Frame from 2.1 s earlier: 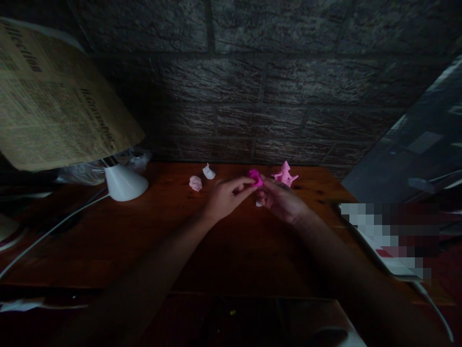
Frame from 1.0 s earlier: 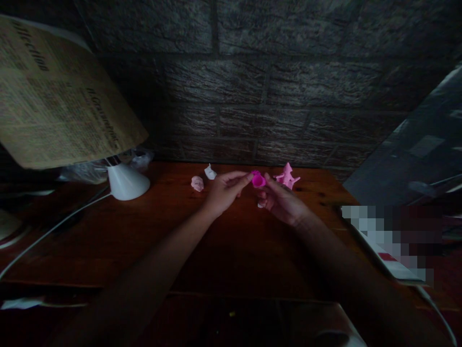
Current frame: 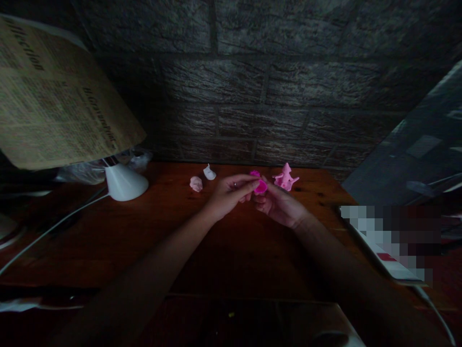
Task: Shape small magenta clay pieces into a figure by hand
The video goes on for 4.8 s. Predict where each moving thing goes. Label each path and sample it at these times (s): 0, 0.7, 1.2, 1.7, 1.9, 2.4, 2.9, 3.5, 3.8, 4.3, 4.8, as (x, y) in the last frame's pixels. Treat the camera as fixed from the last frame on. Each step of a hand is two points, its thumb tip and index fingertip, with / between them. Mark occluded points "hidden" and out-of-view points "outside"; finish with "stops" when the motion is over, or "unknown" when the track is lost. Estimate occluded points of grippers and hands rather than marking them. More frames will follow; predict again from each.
magenta cup-shaped clay piece: (261, 187) (260, 178) (258, 181) (252, 182) (253, 183) (254, 186) (255, 184) (254, 180) (256, 180) (254, 184) (255, 186)
left hand: (261, 184)/(264, 180) (257, 182)/(253, 173) (255, 179)/(251, 168) (250, 178)/(252, 178) (253, 180)/(255, 175) (255, 182)/(257, 176) (256, 182)/(258, 175) (256, 183)/(257, 174) (254, 179)/(252, 169) (257, 183)/(256, 172) (257, 185)/(255, 172)
right hand: (258, 179)/(258, 185) (262, 175)/(258, 177) (251, 188)/(254, 178) (256, 186)/(252, 178) (256, 185)/(251, 179) (258, 185)/(252, 180) (260, 184)/(254, 179) (260, 182)/(253, 178) (259, 182)/(253, 176) (258, 182)/(254, 181) (258, 184)/(255, 181)

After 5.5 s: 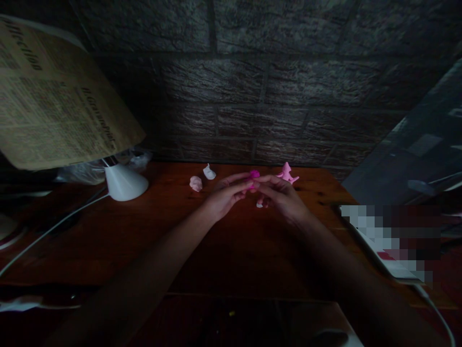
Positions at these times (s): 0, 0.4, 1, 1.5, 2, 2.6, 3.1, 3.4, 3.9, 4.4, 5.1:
left hand: (253, 183)/(253, 175) (254, 182)/(255, 176) (254, 179)/(256, 178) (254, 182)/(254, 173) (256, 185)/(256, 181) (256, 187)/(258, 190) (250, 178)/(257, 173) (251, 173)/(252, 161) (250, 175)/(252, 163) (230, 158)/(252, 167) (236, 162)/(251, 166)
right hand: (255, 184)/(252, 182) (252, 188)/(251, 183) (255, 181)/(252, 180) (259, 180)/(252, 173) (258, 182)/(249, 177) (256, 186)/(248, 182) (268, 173)/(256, 167) (263, 176)/(260, 169) (261, 177)/(256, 173) stops

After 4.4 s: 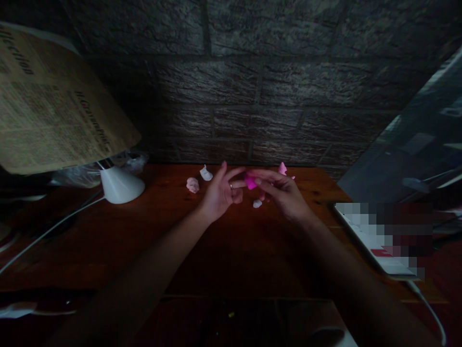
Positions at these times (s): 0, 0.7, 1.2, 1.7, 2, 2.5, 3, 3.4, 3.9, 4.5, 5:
left hand: (226, 160)/(249, 168) (232, 164)/(247, 167) (235, 165)/(249, 167) (226, 161)/(248, 169) (227, 163)/(249, 171) (230, 162)/(252, 171) (230, 161)/(251, 168) (239, 166)/(252, 170) (261, 194)/(261, 177) (250, 185)/(248, 173) (244, 181)/(245, 175)
right hand: (255, 182)/(250, 174) (253, 180)/(253, 174) (255, 180)/(252, 173) (252, 182)/(251, 172) (250, 184)/(248, 176) (254, 181)/(252, 176) (254, 182)/(252, 173) (258, 177)/(257, 173) (257, 173)/(254, 180) (248, 205)/(246, 194) (254, 201)/(251, 200)

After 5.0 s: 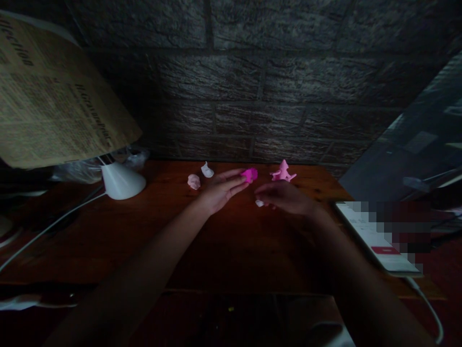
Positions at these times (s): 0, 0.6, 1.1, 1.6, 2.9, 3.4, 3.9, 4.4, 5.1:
magenta cup-shaped clay piece: (248, 176) (247, 181) (252, 186) (250, 186) (250, 186) (250, 186) (245, 180) (247, 185) (252, 185)
small white clay piece: (259, 201) (258, 198) (268, 181) (257, 183) (256, 185) (256, 184) (256, 194) stops
left hand: (245, 178)/(247, 171) (253, 190)/(251, 177) (256, 196)/(255, 183) (255, 195)/(254, 183) (255, 194)/(259, 183) (255, 194)/(258, 185) (248, 188)/(247, 178) (251, 192)/(250, 184) (251, 190)/(255, 183)
right hand: (255, 198)/(252, 197) (260, 199)/(254, 193) (269, 181)/(265, 175) (258, 188)/(252, 182) (259, 190)/(251, 187) (257, 188)/(252, 187) (259, 193)/(254, 194) (252, 189)/(249, 192) (256, 187)/(249, 186)

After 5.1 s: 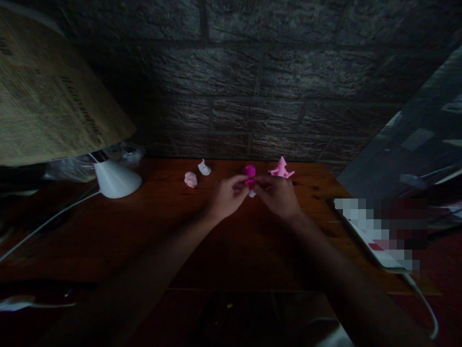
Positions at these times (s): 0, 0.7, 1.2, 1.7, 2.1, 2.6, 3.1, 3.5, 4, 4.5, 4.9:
left hand: (248, 187)/(253, 180) (249, 189)/(255, 182) (245, 185)/(252, 179) (247, 185)/(253, 178) (247, 187)/(255, 178) (249, 188)/(255, 171) (245, 184)/(252, 177) (246, 185)/(252, 177) (245, 179)/(248, 183) (248, 179)/(250, 176) (246, 178)/(249, 173)

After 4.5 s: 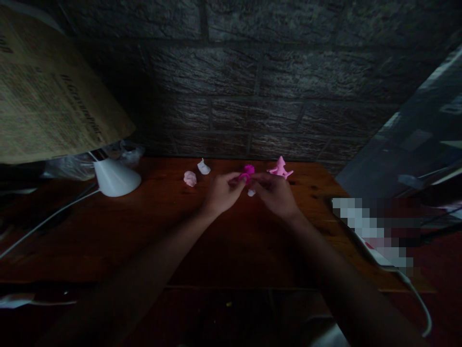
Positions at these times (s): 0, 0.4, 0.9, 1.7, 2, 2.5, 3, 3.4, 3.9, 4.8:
right hand: (250, 182)/(243, 178) (250, 180)/(244, 178) (248, 182)/(244, 179) (253, 182)/(246, 180) (253, 183)/(244, 180) (251, 181)/(248, 169) (248, 182)/(245, 173) (247, 182)/(243, 173) (247, 183)/(241, 179) (252, 180)/(244, 176)

